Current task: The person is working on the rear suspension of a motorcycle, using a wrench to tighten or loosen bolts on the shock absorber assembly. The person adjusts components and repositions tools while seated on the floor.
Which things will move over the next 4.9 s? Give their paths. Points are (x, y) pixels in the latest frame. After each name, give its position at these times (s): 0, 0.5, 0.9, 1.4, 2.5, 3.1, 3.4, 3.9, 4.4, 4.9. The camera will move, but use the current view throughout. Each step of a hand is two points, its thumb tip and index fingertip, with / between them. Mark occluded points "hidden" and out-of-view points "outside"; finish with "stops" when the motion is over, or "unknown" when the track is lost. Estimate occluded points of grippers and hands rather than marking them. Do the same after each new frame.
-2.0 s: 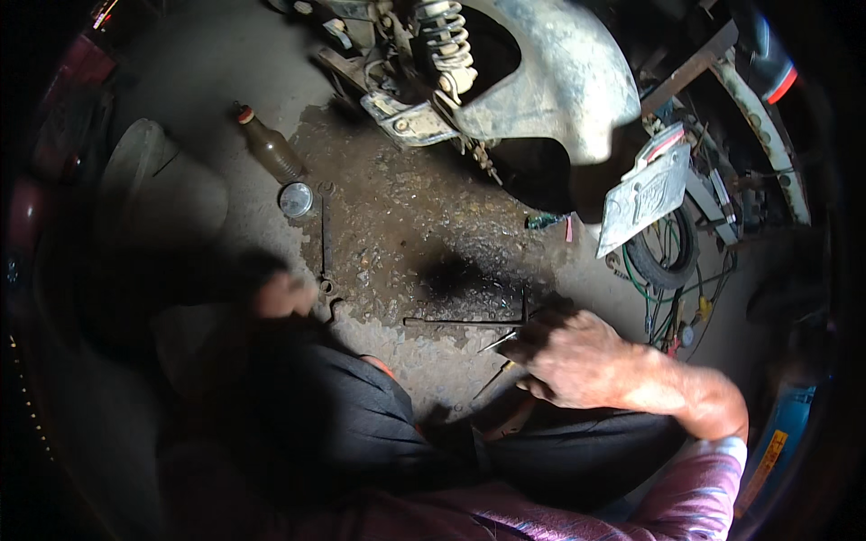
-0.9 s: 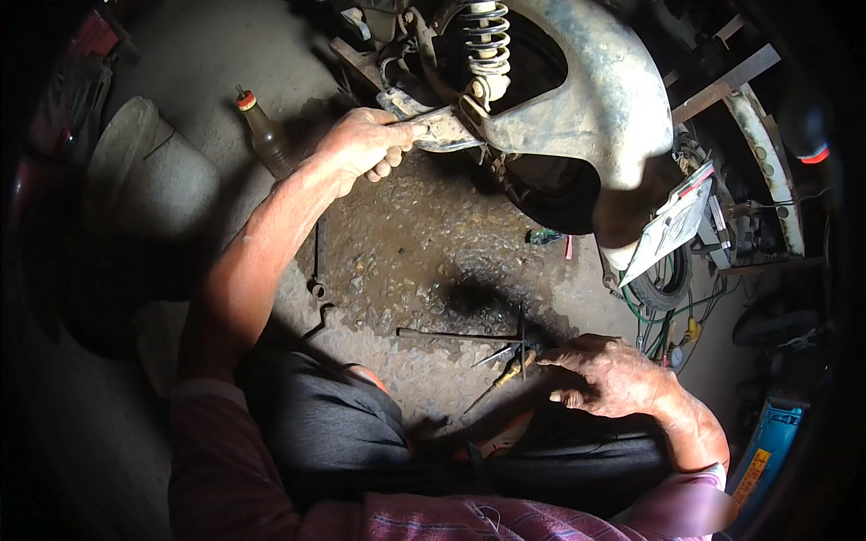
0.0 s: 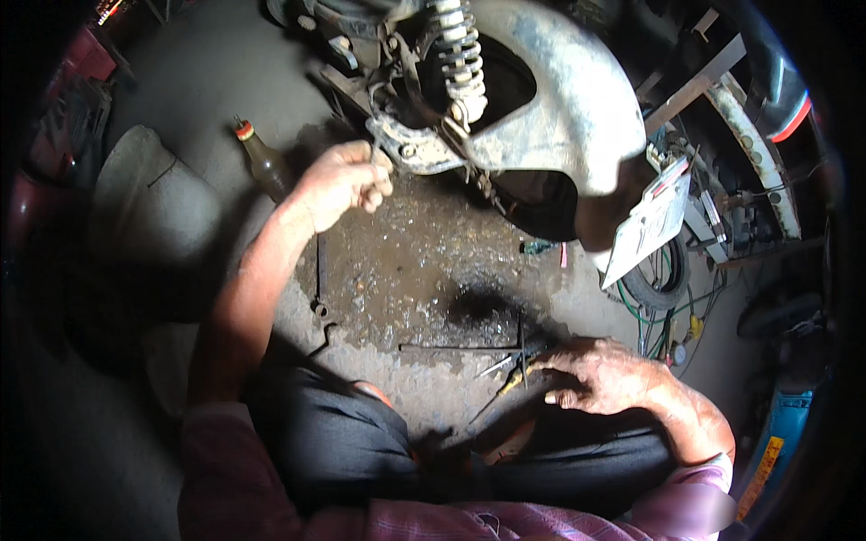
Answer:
small metal hex key: (375, 149) (396, 91) (414, 101) (410, 103) (387, 104) (407, 98) (402, 97) (403, 98) (407, 104) (418, 124)
left hand: (383, 167)/(387, 169) (409, 114)/(409, 115) (418, 127)/(416, 128) (420, 124)/(413, 123) (401, 115)/(408, 111) (412, 107)/(419, 112) (410, 105)/(415, 108) (411, 103)/(414, 108) (415, 114)/(418, 116) (434, 145)/(441, 139)

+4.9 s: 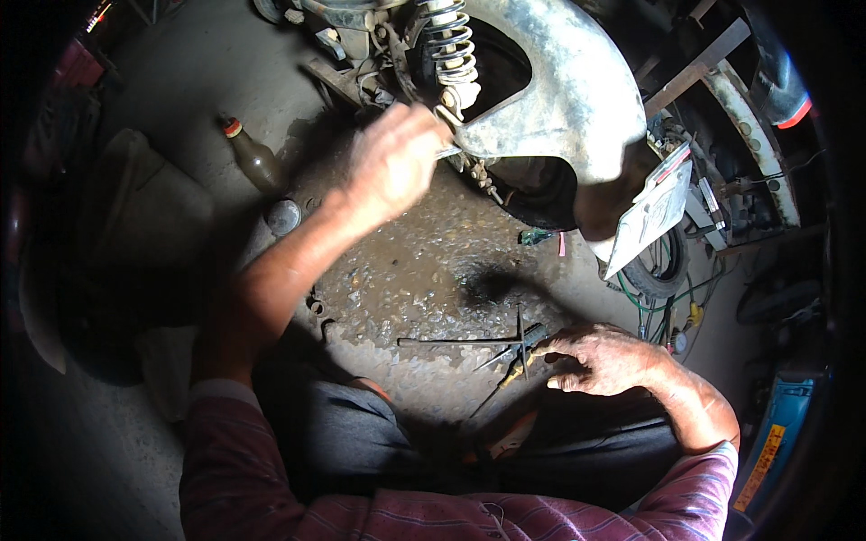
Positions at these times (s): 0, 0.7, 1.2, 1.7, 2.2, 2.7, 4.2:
small metal hex key: (409, 113) (427, 144) (415, 126) (403, 110) (392, 95) (397, 93) hidden
left hand: (426, 135)/(433, 128) (414, 147)/(420, 135) (413, 149)/(427, 135) (412, 151)/(423, 138) (397, 114)/(404, 113) (398, 112)/(407, 112) (421, 156)/(429, 140)

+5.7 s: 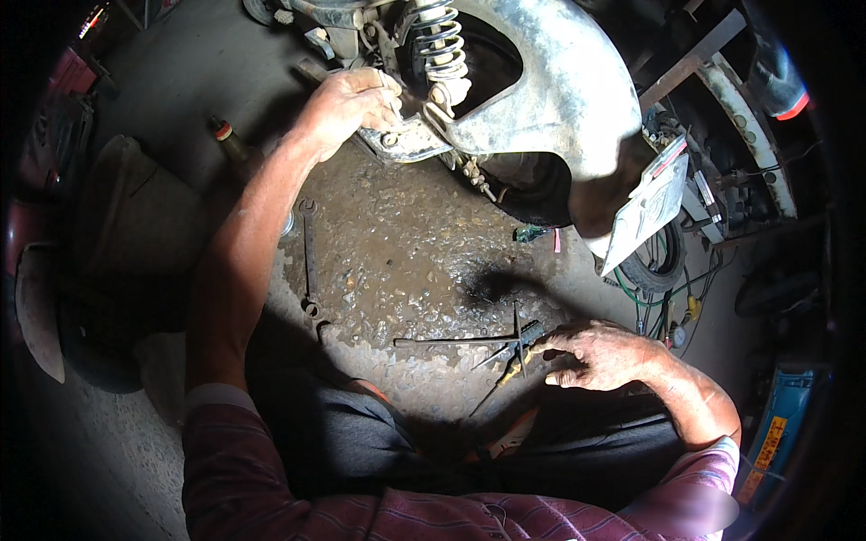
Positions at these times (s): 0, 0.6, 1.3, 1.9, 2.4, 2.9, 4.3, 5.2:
left hand: (390, 92)/(397, 94) (418, 141)/(426, 131) (406, 153)/(430, 142) (410, 152)/(436, 140) (407, 151)/(426, 146) (396, 133)/(407, 132) (394, 97)/(402, 96) (413, 150)/(425, 139)

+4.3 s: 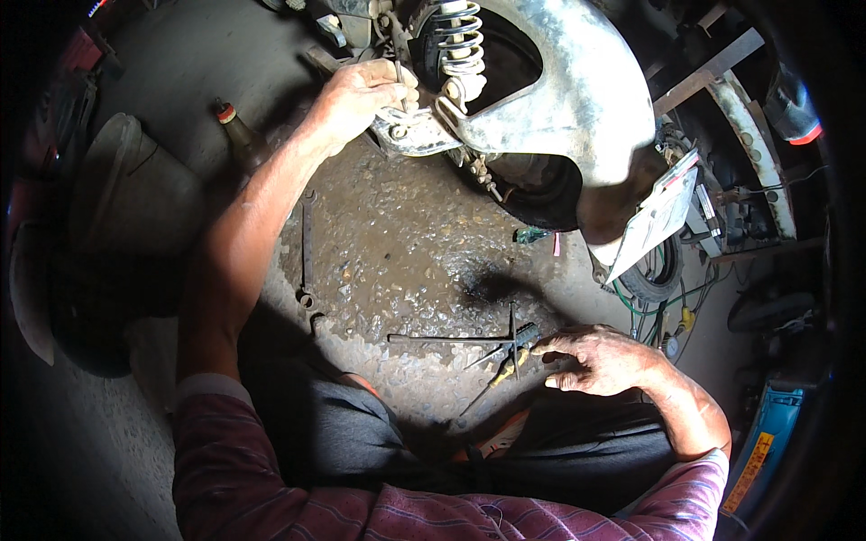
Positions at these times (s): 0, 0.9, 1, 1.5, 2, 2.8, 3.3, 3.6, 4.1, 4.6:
small metal hex key: (399, 77) hidden hidden hidden (401, 90) hidden hidden (403, 100) (399, 87) (399, 80)
left hand: (404, 90)/(412, 89) (421, 145)/(433, 135) (417, 143)/(431, 133) (403, 136)/(417, 132) (406, 105)/(412, 104) (422, 133)/(428, 129) (422, 145)/(436, 136) (392, 98)/(398, 92) (402, 101)/(408, 102) (402, 91)/(410, 93)

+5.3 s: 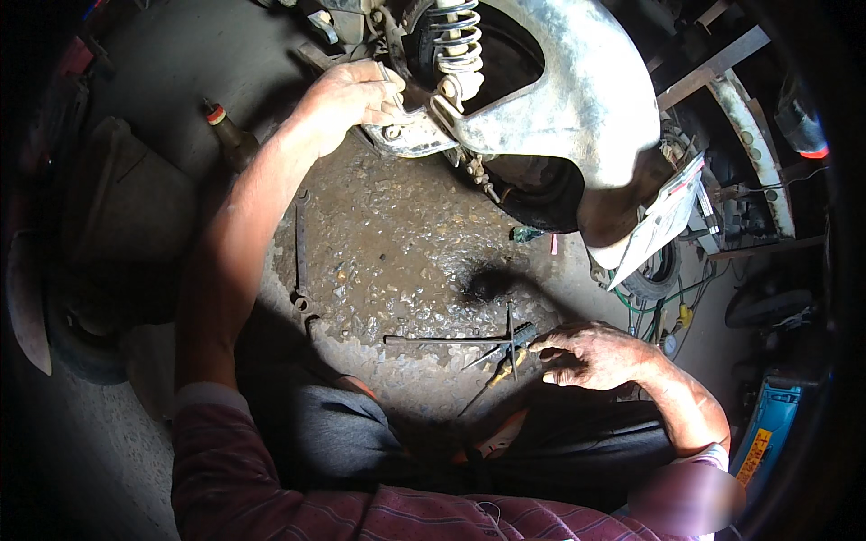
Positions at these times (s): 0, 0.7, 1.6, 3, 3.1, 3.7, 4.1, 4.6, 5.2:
small metal hex key: (384, 77) hidden (396, 86) hidden hidden hidden (397, 90) (393, 73) (390, 70)
left hand: (393, 86)/(402, 89) (420, 136)/(430, 126) (399, 97)/(403, 99) (411, 136)/(429, 126) (410, 135)/(427, 126) (409, 133)/(422, 126) (405, 105)/(407, 108) (400, 88)/(407, 91) (398, 83)/(406, 84)

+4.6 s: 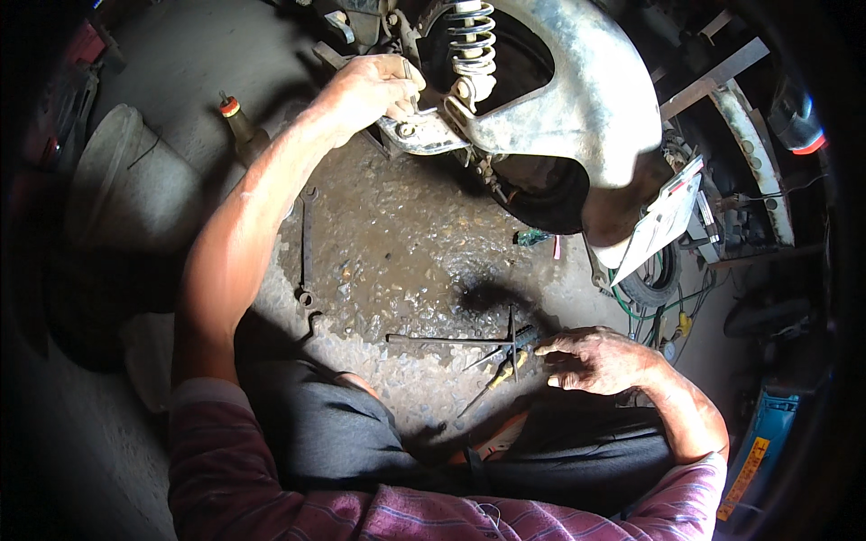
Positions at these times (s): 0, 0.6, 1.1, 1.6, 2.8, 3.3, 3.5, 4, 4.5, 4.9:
left hand: (413, 89)/(420, 92) (411, 84)/(419, 86) (413, 85)/(414, 83) (446, 149)/(450, 139) (433, 145)/(443, 137) (403, 91)/(407, 89) (410, 92)/(420, 89) (409, 82)/(415, 81) (436, 125)/(438, 112) (437, 157)/(446, 141)

